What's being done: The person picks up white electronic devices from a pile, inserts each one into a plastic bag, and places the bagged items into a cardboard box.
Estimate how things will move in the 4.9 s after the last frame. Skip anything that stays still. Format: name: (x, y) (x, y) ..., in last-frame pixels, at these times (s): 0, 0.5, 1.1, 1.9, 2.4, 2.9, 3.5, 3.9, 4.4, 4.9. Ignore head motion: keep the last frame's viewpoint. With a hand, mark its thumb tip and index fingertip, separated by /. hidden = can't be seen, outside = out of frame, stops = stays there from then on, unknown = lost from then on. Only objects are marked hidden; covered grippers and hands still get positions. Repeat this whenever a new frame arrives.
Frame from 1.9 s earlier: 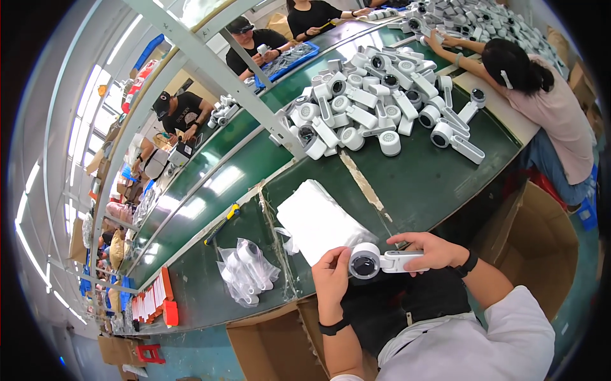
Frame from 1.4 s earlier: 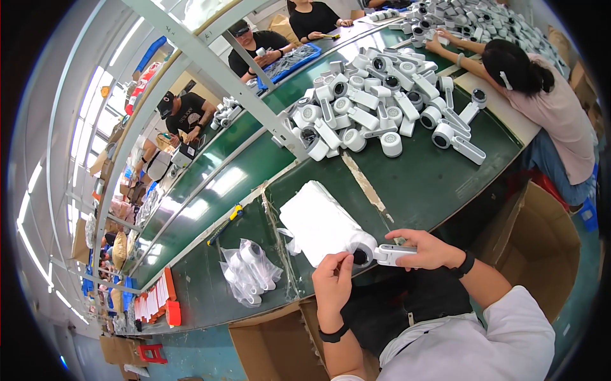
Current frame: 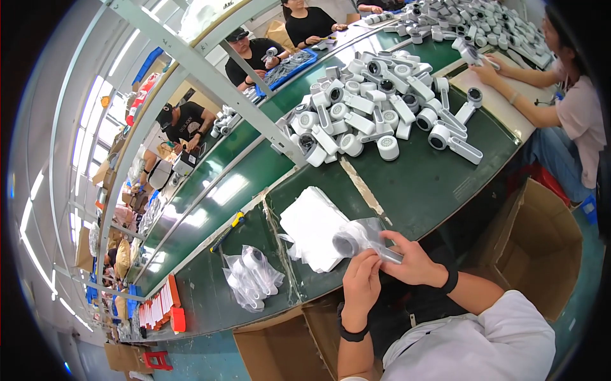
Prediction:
white handheld fan: (365, 246) (366, 241) (348, 257) (340, 249) (344, 245) (290, 264) (235, 292) stops
clear plastic bag: (363, 239) (365, 237) (352, 253) (342, 248) (344, 245) (288, 264) (235, 292) stops
white handheld fan: (453, 144) (453, 144) (453, 144) (453, 144) (453, 144) (453, 144) (453, 144) (453, 144) (450, 146) (443, 183)
left hand: (376, 260)/(375, 258) (388, 272)/(387, 268) (349, 257)/(350, 245) (337, 256)/(343, 244) (328, 257)/(341, 241) (301, 283)/(289, 267) (241, 303)/(231, 303) (241, 297)/(227, 298) (335, 249)/(330, 246) (330, 245)/(329, 244)
right hand: (382, 266)/(381, 234) (384, 260)/(390, 218) (376, 246)/(372, 240) (376, 257)/(367, 255) (368, 267)/(364, 263) (384, 258)/(383, 251) (380, 239)/(382, 238) (415, 205)/(417, 201) (463, 162)/(466, 147) (444, 209)/(435, 188)

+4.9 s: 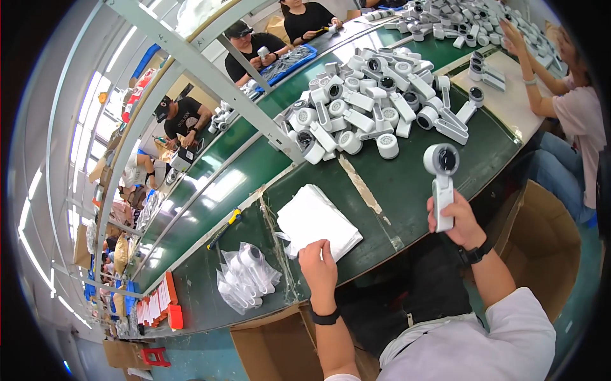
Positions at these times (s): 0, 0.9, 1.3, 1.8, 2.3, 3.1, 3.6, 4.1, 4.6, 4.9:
white handheld fan: (442, 184) (375, 229) (373, 218) (392, 277) (375, 251) (359, 254) (302, 282) (215, 312) (220, 297) (220, 296)
clear plastic bag: (320, 229) (338, 241) (339, 245) (350, 242) (346, 238) (359, 253) (306, 279) (217, 311) (220, 297) (220, 296)
left hand: (327, 244)/(325, 243) (343, 252)/(344, 250) (325, 253)/(327, 250) (341, 246)/(342, 245) (346, 254)/(347, 254) (364, 261)/(361, 249) (309, 292)/(306, 276) (225, 314)/(224, 319) (227, 295)/(221, 303) (265, 271)/(236, 280)
right hand: (442, 211)/(434, 188) (367, 263)/(370, 243) (366, 246)/(369, 236) (408, 284)/(389, 258) (390, 264)/(376, 243) (369, 263)/(369, 241) (365, 263)/(364, 259) (370, 247)/(371, 245) (371, 247)/(374, 246) (372, 248)/(375, 248)

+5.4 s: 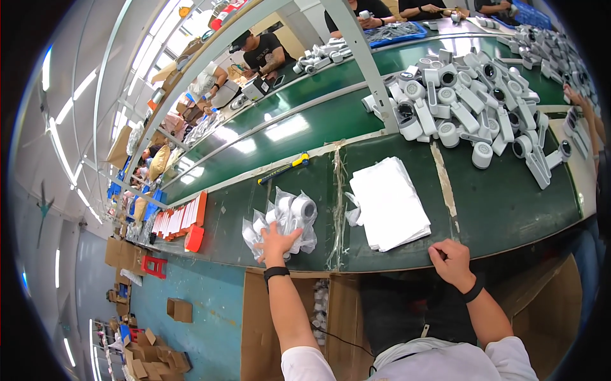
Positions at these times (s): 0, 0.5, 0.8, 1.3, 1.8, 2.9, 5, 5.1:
left hand: (301, 231)/(273, 222) (297, 231)/(278, 226) (295, 233)/(278, 226) (297, 232)/(278, 227) (271, 232)/(257, 231) (299, 232)/(270, 227) (293, 238)/(275, 231) (290, 238)/(272, 233)

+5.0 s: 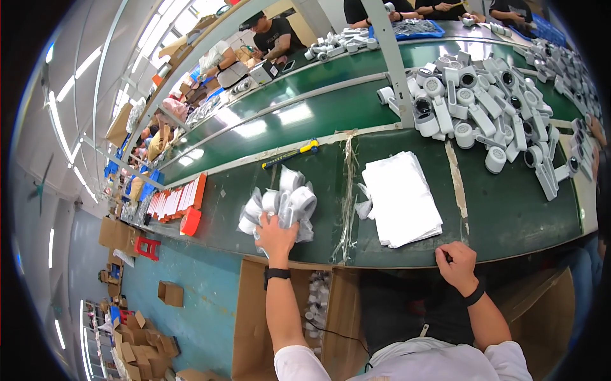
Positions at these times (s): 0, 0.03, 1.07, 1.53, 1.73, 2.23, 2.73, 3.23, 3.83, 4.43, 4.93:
bunch of bagged white fans: (278, 209) (275, 210) (300, 325) (322, 330) (319, 330) (322, 325) (322, 325) hidden hidden hidden hidden
left hand: (296, 227)/(277, 219) (293, 227)/(274, 221) (313, 328)/(301, 328) (333, 325)/(328, 333) (328, 325)/(323, 335) (311, 318)/(310, 320) (255, 292)/(254, 288) (331, 222)/(328, 219) (327, 223)/(328, 223) (340, 221)/(339, 221) (341, 223)/(342, 225)
right hand: (440, 250)/(442, 252) (440, 249)/(442, 251) (313, 259)/(302, 245) (326, 259)/(305, 243) (326, 259)/(305, 243) (318, 263)/(303, 246) (306, 277)/(301, 260) (483, 224)/(486, 217) (481, 234)/(484, 235) (486, 228)/(488, 232) (487, 231)/(489, 233)

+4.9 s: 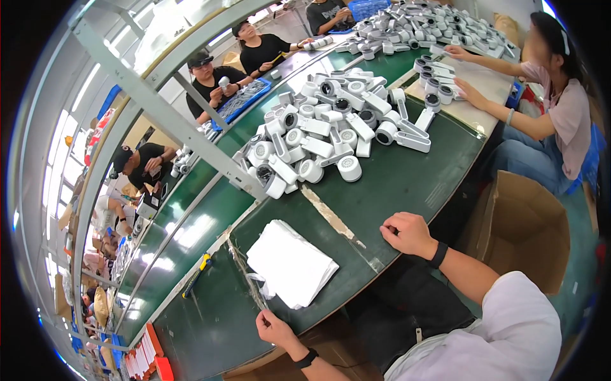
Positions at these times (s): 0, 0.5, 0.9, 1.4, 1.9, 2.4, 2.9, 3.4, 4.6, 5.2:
white handheld fan: (406, 126) (406, 126) (399, 129) (396, 148) (363, 230) (363, 226) (376, 276) (352, 296) (335, 280) (337, 272)
clear plastic bag: hidden hidden hidden hidden hidden (291, 262) (308, 274) (312, 270) (313, 264) (332, 271)
white handheld fan: (401, 138) (401, 138) (395, 148) (383, 178) stops
white handheld fan: (428, 112) (429, 109) (412, 115) (408, 133) stops
left hand: (263, 311)/(265, 311) (260, 314)/(264, 314) (260, 315)/(263, 315) (263, 309)/(264, 308) (311, 280)/(307, 280) (296, 277)/(294, 276) (307, 280)/(304, 279) (304, 284)/(304, 282) (304, 298)/(304, 293) (347, 301)/(342, 295)
right hand: (385, 229)/(388, 228) (407, 120)/(419, 114) (399, 139)/(405, 133) (402, 153)/(409, 146) (370, 234)/(366, 227) (370, 238)/(365, 229) (386, 281)/(373, 273) (367, 298)/(352, 284) (347, 285)/(339, 258) (344, 279)/(334, 250)

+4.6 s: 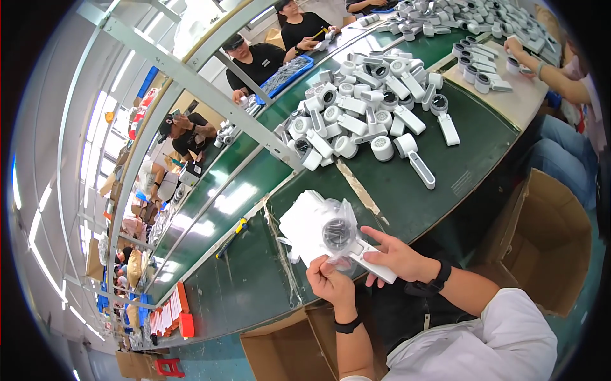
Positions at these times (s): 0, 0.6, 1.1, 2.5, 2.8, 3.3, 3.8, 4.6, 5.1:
white handheld fan: (355, 248) (357, 241) (349, 253) (264, 278) stops
clear plastic bag: (339, 231) (354, 240) (347, 251) (264, 278) stops
white handheld fan: (414, 159) (414, 159) (414, 159) (415, 160) (407, 204) (377, 217) (389, 214) (381, 258) (371, 232)
clear plastic bag: hidden hidden hidden (338, 239) (333, 236) (339, 241) (351, 245) (349, 231) (370, 230)
left hand: (326, 262)/(327, 257) (364, 271)/(361, 264) (364, 268)/(355, 250) (354, 265)/(346, 256) (342, 256)/(342, 253) (354, 256)/(355, 251) (340, 256)/(342, 250) (348, 255)/(348, 251) (394, 269)/(389, 261)
right hand: (366, 255)/(365, 230) (365, 250)/(361, 221) (367, 242)/(364, 230) (424, 182)/(427, 162) (402, 243)/(398, 215) (368, 246)/(372, 227) (379, 245)/(383, 229) (394, 268)/(374, 243) (378, 245)/(383, 210)

